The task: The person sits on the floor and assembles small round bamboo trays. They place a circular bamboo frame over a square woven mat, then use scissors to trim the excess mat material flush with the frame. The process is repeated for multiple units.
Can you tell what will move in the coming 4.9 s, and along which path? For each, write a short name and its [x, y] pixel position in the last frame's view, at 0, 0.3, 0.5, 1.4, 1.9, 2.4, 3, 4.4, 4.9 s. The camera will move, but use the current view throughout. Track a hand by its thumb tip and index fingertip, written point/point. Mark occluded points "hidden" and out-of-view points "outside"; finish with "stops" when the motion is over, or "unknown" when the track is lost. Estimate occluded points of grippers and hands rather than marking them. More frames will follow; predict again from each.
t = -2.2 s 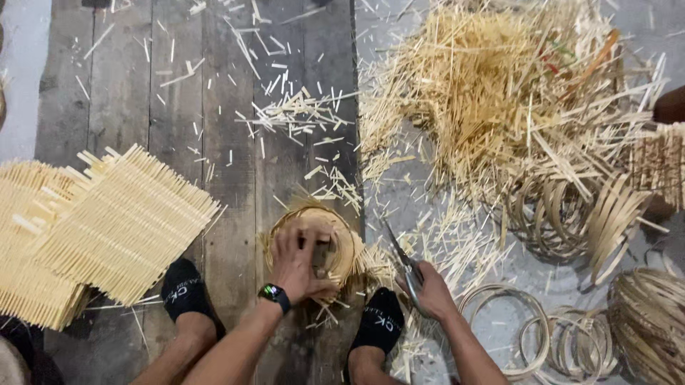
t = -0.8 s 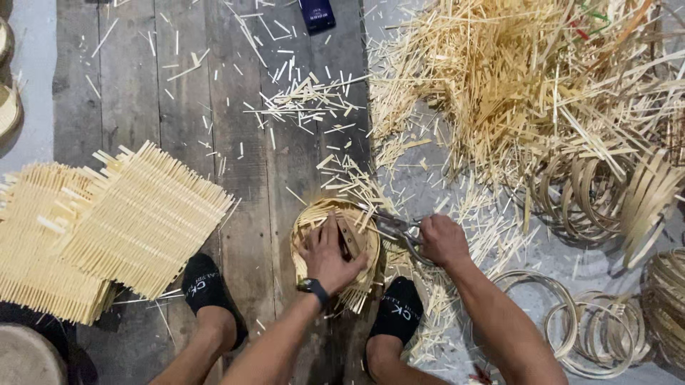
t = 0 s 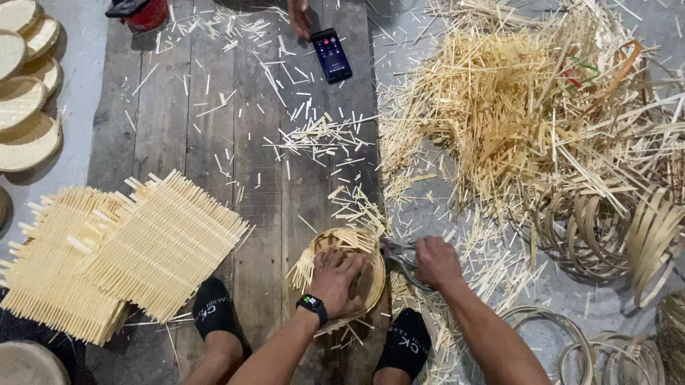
metal scissors: [398, 252] [401, 252] [397, 250] [408, 259] [400, 253] [396, 258] [400, 263] stops
round wooden mold with handle: [345, 274] [347, 272] [348, 272] [351, 273] [350, 279] [349, 281] [346, 286] [347, 285] [348, 290]
round woven bamboo tray: [341, 274] [344, 273] [344, 272] [349, 273] [348, 279] [348, 279] [345, 283] [347, 285] [348, 290]
left hand: [360, 300]/[362, 254] [360, 302]/[370, 254] [360, 302]/[369, 254] [372, 296]/[337, 245] [354, 307]/[349, 250] [364, 303]/[339, 252] [341, 304]/[360, 258] [366, 313]/[347, 262] [351, 319]/[353, 268]
right hand: [407, 263]/[420, 251] [407, 261]/[425, 250] [401, 263]/[419, 245] [415, 263]/[426, 250] [412, 265]/[421, 252] [406, 272]/[424, 257] [420, 271]/[425, 258] [421, 273]/[430, 266] [424, 281]/[430, 264]

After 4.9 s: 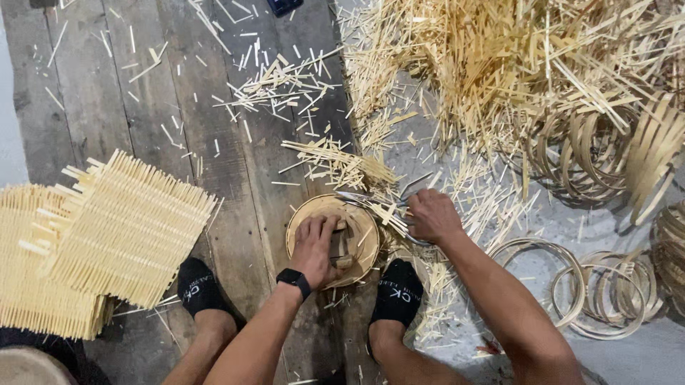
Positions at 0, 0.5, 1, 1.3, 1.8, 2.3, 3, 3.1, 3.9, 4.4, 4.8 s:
metal scissors: [385, 209] [386, 212] [392, 207] [460, 182] stops
left hand: [339, 267]/[334, 216] [322, 275]/[341, 226] [321, 275]/[345, 230] [347, 255]/[328, 206] [358, 195]/[346, 188] [307, 210]/[301, 210] [298, 258]/[309, 251] [305, 267]/[315, 262] [326, 278]/[327, 270] [318, 258]/[317, 236] [310, 253]/[310, 234]
right hand: [411, 219]/[416, 201] [410, 217]/[413, 204] [401, 209]/[407, 202] [441, 197]/[475, 195] [363, 221]/[367, 220] [367, 239]/[374, 242] [367, 249]/[362, 259] [365, 253]/[364, 264] [363, 259]/[365, 260] [339, 245]/[346, 226] [340, 248]/[338, 233]

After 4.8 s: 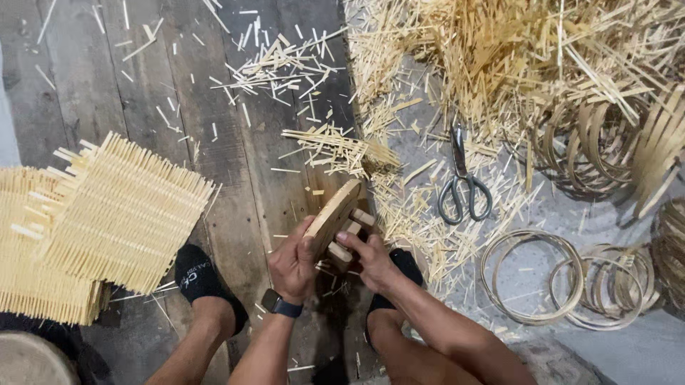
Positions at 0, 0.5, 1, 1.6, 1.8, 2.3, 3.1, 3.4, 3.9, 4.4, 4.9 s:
round wooden mold with handle: [340, 226] [416, 235] [469, 251] [466, 253] [460, 264] [451, 262] [338, 214] [334, 214] [333, 208] stops
round woven bamboo tray: [331, 220] [253, 186] [192, 90] [123, 1] stops
clump of woven bamboo offcuts: [341, 151] [341, 151] [341, 151] [341, 151] [346, 149] [424, 119] hidden hidden hidden hidden hidden
small heap of bamboo slivers: [274, 68] [274, 68] [274, 68] [386, 56] hidden hidden hidden hidden hidden hidden hidden
left hand: [308, 239]/[308, 220] [208, 204]/[224, 200] [171, 101]/[188, 86] [401, 70]/[374, 29] [331, 107]/[271, 105] [424, 138]/[400, 103] [295, 199]/[298, 193] [199, 197]/[168, 204] [135, 240]/[120, 257] [131, 242]/[127, 255] [75, 254]/[35, 270]
right hand: [338, 234]/[336, 219] [458, 237]/[425, 221] [506, 254]/[486, 243] [503, 262]/[483, 254] [493, 269]/[473, 260] [477, 275]/[457, 268] [367, 213]/[365, 201] [381, 226]/[381, 219] [383, 240]/[382, 241] [386, 238]/[383, 238] [390, 231]/[386, 230]

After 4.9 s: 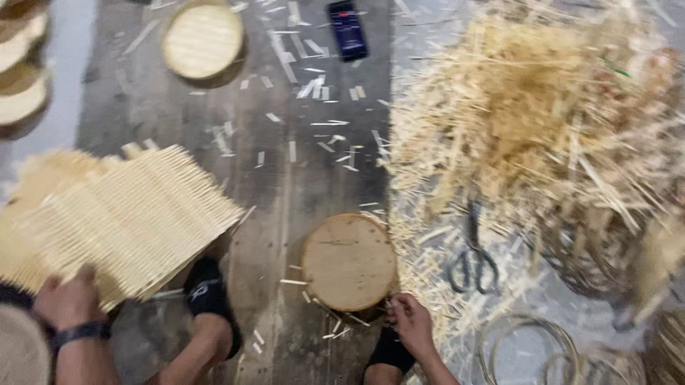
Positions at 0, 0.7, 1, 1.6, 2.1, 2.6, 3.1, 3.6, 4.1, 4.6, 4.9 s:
square woven bamboo mat: [134, 227] [246, 201] [339, 266] [330, 266] [327, 265] [327, 266] [335, 267] [337, 261] [334, 270] stops
thin bamboo hoop: [527, 358] [527, 358] [527, 358] [527, 358] [527, 358] [527, 358] [527, 358] [526, 371] [570, 330] [374, 289] [354, 286]
left hand: [92, 254]/[49, 261] [180, 238]/[184, 230] [298, 266]/[296, 254] [288, 268]/[284, 260] [305, 297]/[291, 289] [314, 310]/[319, 308] [322, 302]/[326, 296] [339, 293]/[344, 292] [375, 323]/[383, 322] [297, 246]/[313, 263] [277, 252]/[285, 271]
right hand: [390, 296]/[387, 293] [419, 273]/[407, 268] [390, 278]/[392, 267] [379, 281]/[382, 275] [370, 279]/[375, 270] [367, 279]/[373, 271] [373, 277]/[382, 263] [486, 363]/[501, 363] [578, 369]/[567, 363] [452, 239]/[430, 254] [403, 241]/[396, 230]

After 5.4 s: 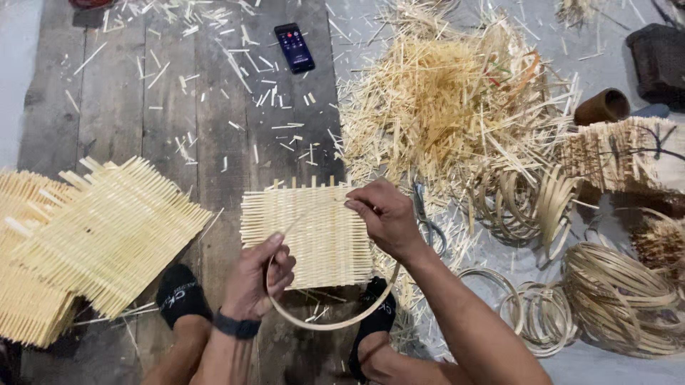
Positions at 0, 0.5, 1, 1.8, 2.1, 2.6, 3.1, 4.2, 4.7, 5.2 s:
thin bamboo hoop: [333, 265] [319, 241] [306, 219] [320, 239] [327, 274] [324, 247] [328, 241] [311, 241] stops
left hand: [274, 227]/[283, 252] [284, 205]/[307, 258] [227, 204]/[241, 223] [259, 201]/[261, 225] [280, 218]/[276, 240] [267, 215]/[270, 237] [247, 217]/[265, 219] [270, 238]/[267, 220] [267, 247]/[262, 235] [272, 252]/[264, 239]
right hand: [348, 203]/[349, 202] [309, 258]/[315, 258] [384, 197]/[364, 215] [385, 196]/[387, 224] [368, 207]/[384, 231] [383, 202]/[380, 225] [380, 196]/[363, 211] [354, 237]/[359, 233] stops

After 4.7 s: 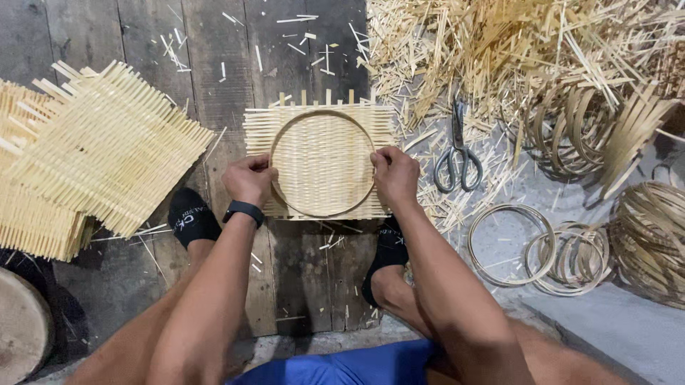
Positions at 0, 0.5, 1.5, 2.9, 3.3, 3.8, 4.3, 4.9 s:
metal scissors: [458, 148] [458, 148] [458, 148] [458, 148] [458, 148] [458, 148] [470, 155] [463, 180]
round wooden mold with handle: hidden hidden hidden hidden hidden hidden [328, 176] [343, 153]
square woven bamboo mat: [320, 161] [320, 161] [320, 161] [324, 148] [327, 149] [327, 162] [330, 176] [342, 150]
thin bamboo hoop: [323, 164] [322, 163] [326, 163] [329, 157] [327, 156] [326, 165] [328, 176] [342, 152]
left hand: [275, 164]/[269, 150] [280, 170]/[271, 155] [283, 160]/[275, 153] [326, 99]/[329, 100] [326, 88]/[324, 100] [335, 137]/[322, 130] [311, 227]/[312, 201] [363, 182]/[343, 133]
right hand: [375, 154]/[379, 155] [371, 152]/[374, 154] [372, 146]/[377, 148] [314, 184]/[319, 155] [336, 100]/[336, 116] [370, 123]/[375, 116] [464, 190]/[474, 178] [445, 192]/[454, 186]

